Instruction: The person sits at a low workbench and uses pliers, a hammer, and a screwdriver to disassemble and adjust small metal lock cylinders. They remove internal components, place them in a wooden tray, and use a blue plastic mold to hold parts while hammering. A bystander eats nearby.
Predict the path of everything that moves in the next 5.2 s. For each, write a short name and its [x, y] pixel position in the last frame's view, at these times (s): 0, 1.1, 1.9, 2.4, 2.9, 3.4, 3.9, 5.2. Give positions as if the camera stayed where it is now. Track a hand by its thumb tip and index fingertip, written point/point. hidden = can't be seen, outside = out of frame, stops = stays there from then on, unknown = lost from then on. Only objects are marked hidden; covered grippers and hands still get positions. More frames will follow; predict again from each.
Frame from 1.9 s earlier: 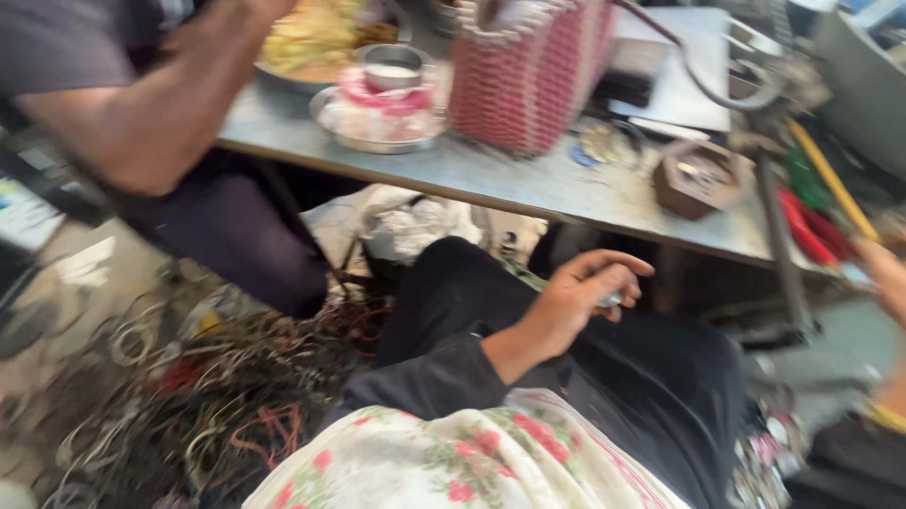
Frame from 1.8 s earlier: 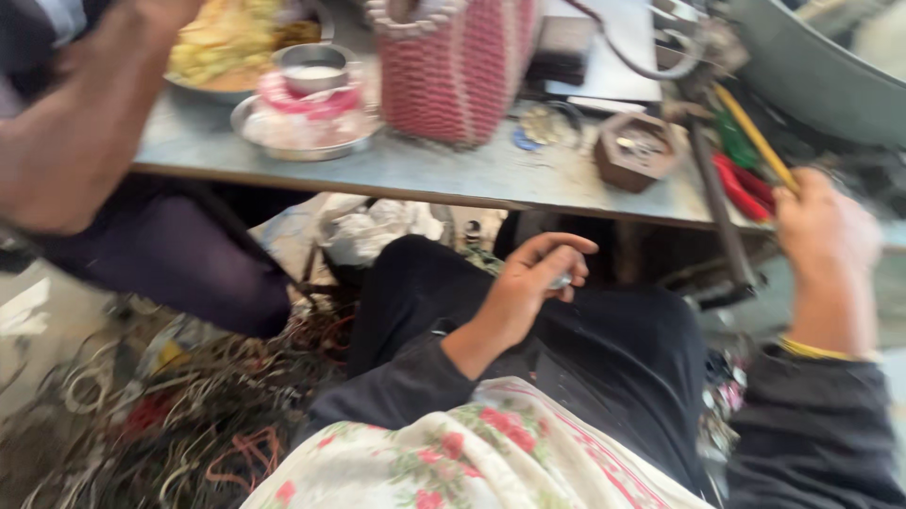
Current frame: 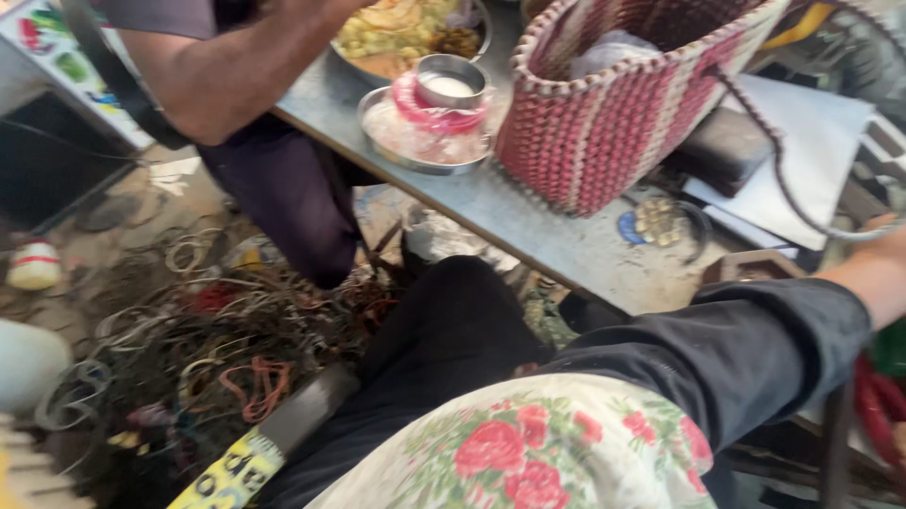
long screwdriver with yellow shaft and green handle: hidden [818, 494] [539, 398] [540, 412] [529, 397] [520, 410] [587, 474] [558, 468]
small round silver metal casing: hidden hidden hidden [458, 287] [513, 347] [547, 364] [605, 402] [554, 353]
left hand: [296, 26]/[286, 14] [447, 123]/[474, 88] [513, 322]/[544, 308] [429, 236]/[476, 237] [493, 330]/[519, 313] [516, 323]/[565, 340] [596, 406]/[641, 378] [545, 302]/[578, 320]

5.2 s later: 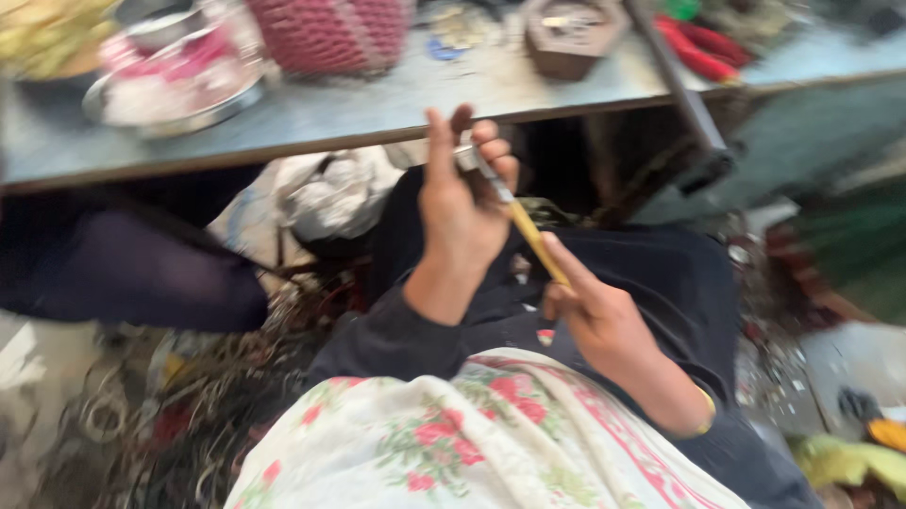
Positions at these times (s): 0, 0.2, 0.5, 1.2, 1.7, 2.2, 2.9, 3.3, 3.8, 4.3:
long screwdriver with yellow shaft and green handle: [539, 247] [532, 248] [524, 240] [521, 245] [549, 242] [630, 219] [641, 184] [606, 159] outside outside
small round silver metal casing: [467, 156] [446, 149] [443, 149] [442, 164] [477, 175] [570, 199] [607, 240] [535, 157] outside outside
left hand: [427, 118]/[464, 112] [402, 115]/[446, 106] [417, 114]/[444, 93] [431, 140]/[433, 94] [444, 145]/[473, 125] [569, 199]/[586, 166] [627, 260]/[630, 220] [550, 165]/[540, 128] outside outside
right hand: [567, 305]/[548, 235] [555, 296]/[546, 236] [560, 296]/[545, 235] [548, 292]/[538, 241] [562, 282]/[561, 232] [598, 271]/[607, 238] [614, 232]/[614, 217] [588, 214]/[587, 190] [713, 87]/[714, 35] [577, 5]/outside

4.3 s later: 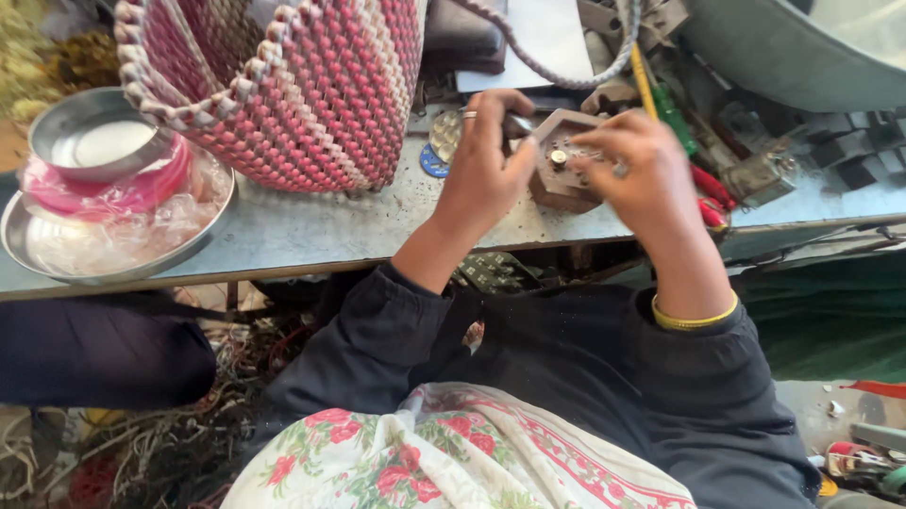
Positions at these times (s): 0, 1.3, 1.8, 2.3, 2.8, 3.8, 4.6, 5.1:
small round silver metal casing: [515, 127] [538, 169] [545, 137] hidden hidden [467, 120] stops
blue ridged plastic block: hidden hidden [676, 111] [676, 111] [610, 134] [591, 157] stops
metal hammer: [612, 96] [612, 96] [612, 96] [612, 96] [612, 96] [612, 96] [631, 174] [668, 172]
tiny pale metal disc: [558, 157] [586, 187] hidden hidden hidden hidden hidden hidden
left hand: [525, 140]/[519, 109] [573, 186]/[577, 169] [551, 157]/[571, 114] [480, 140]/[500, 96] [537, 138]/[535, 95] [576, 184]/[568, 109] [584, 191]/[565, 119] [581, 187]/[572, 117]
right hand: [584, 156]/[588, 136] [584, 190]/[599, 181] [582, 202]/[587, 188] [637, 236]/[651, 216] [605, 175]/[664, 120] [601, 197]/[623, 144] [635, 231]/[656, 172] [648, 236]/[679, 186]

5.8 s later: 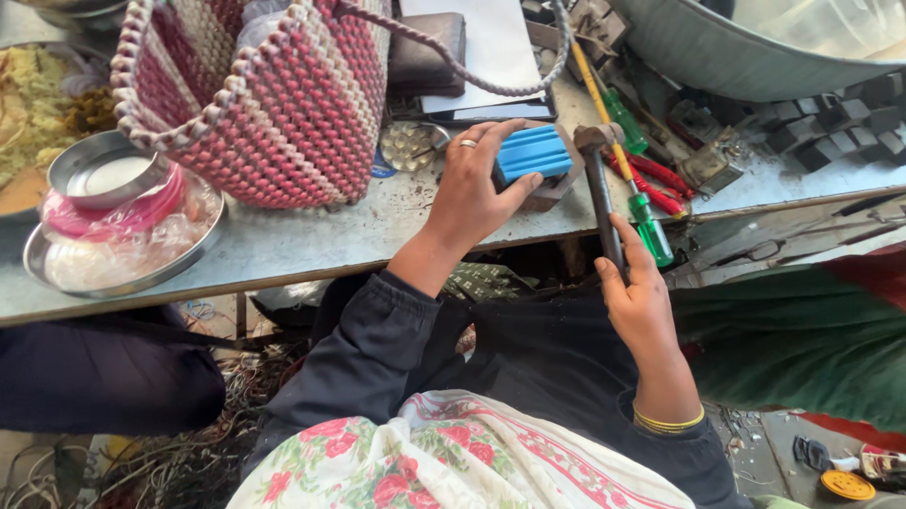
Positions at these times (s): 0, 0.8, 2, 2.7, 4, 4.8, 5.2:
blue ridged plastic block: [534, 154] [530, 155] [547, 187] [554, 333] [546, 348] [541, 326] [544, 324]
metal hammer: [602, 205] [605, 189] [597, 165] stops
left hand: [535, 180]/[521, 123] [534, 180]/[513, 124] [531, 212]/[535, 162] [554, 347]/[558, 309] [547, 371]/[541, 347] [533, 346]/[525, 307] [553, 376]/[534, 308]
right hand: [599, 259]/[616, 215] [606, 247]/[615, 204] [557, 207]/[583, 159] [562, 349]/[563, 322] [548, 361]/[561, 340] [547, 363]/[572, 303] [554, 358]/[578, 297]

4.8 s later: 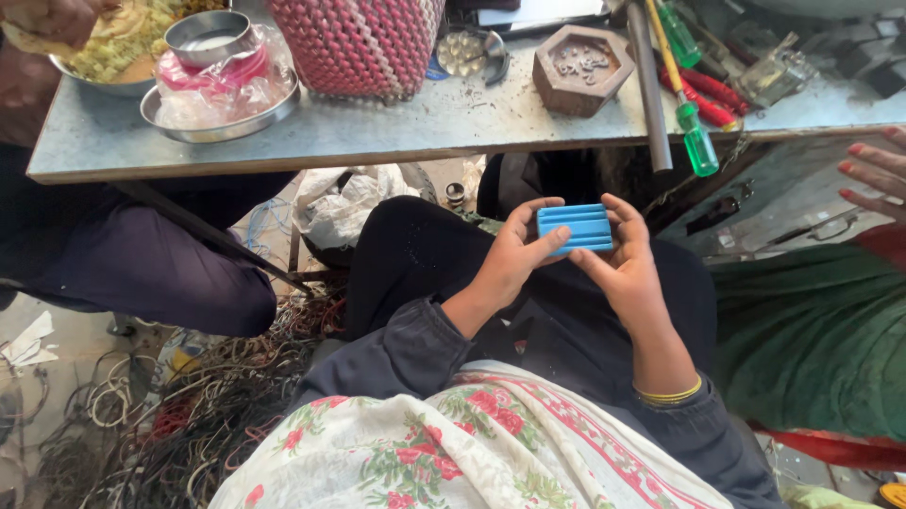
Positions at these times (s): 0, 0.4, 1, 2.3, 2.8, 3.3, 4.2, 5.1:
long screwdriver with yellow shaft and green handle: [665, 49] [665, 49] [665, 49] [693, 47] [663, 59] [671, 66] [668, 79] [670, 62]
blue ridged plastic block: [573, 228] [576, 225] [563, 134] [575, 72] [585, 54] [571, 66] stops
left hand: [563, 233]/[559, 204] [579, 257]/[567, 199] [573, 162]/[550, 100] [574, 88]/[552, 27] [615, 104]/[616, 38] [676, 169]/[663, 63] [674, 167]/[657, 64] [674, 158]/[658, 59]
right hand: [576, 252]/[606, 197] [583, 249]/[613, 194] [611, 225]/[644, 174] [760, 92]/[759, 83] [686, 142]/[701, 95] [691, 133]/[698, 105] [687, 154]/[707, 127] [679, 118]/[720, 88]

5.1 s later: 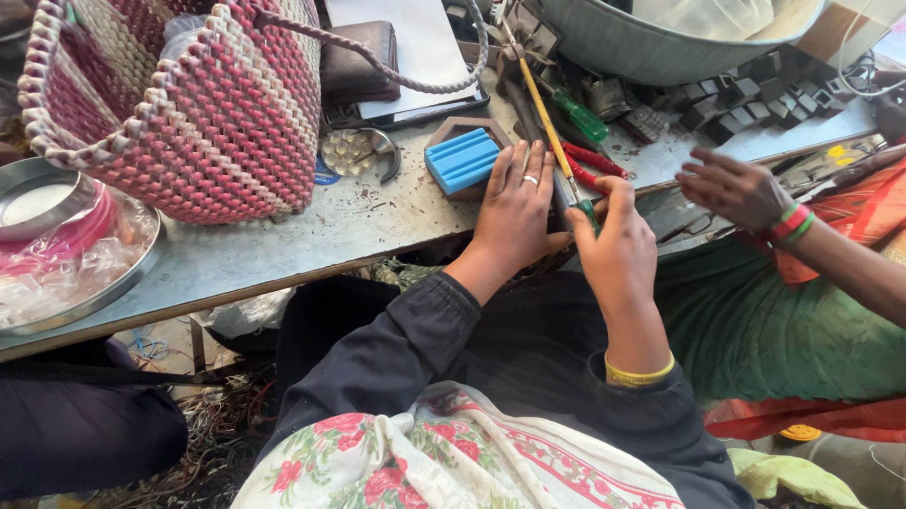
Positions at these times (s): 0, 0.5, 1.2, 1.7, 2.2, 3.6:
long screwdriver with yellow shaft and green handle: [551, 134] [551, 137] [572, 194] [595, 232] [603, 327] [553, 349]
left hand: [574, 233]/[543, 148] [578, 234]/[543, 150] [575, 234]/[542, 150] [591, 258]/[594, 190] [575, 343]/[592, 318] [529, 365]/[531, 349]
right hand: [573, 209]/[602, 182] [576, 183]/[576, 176] [594, 247]/[597, 251] [624, 300]/[616, 300] [807, 359]/[738, 299] [683, 337]/[708, 313]

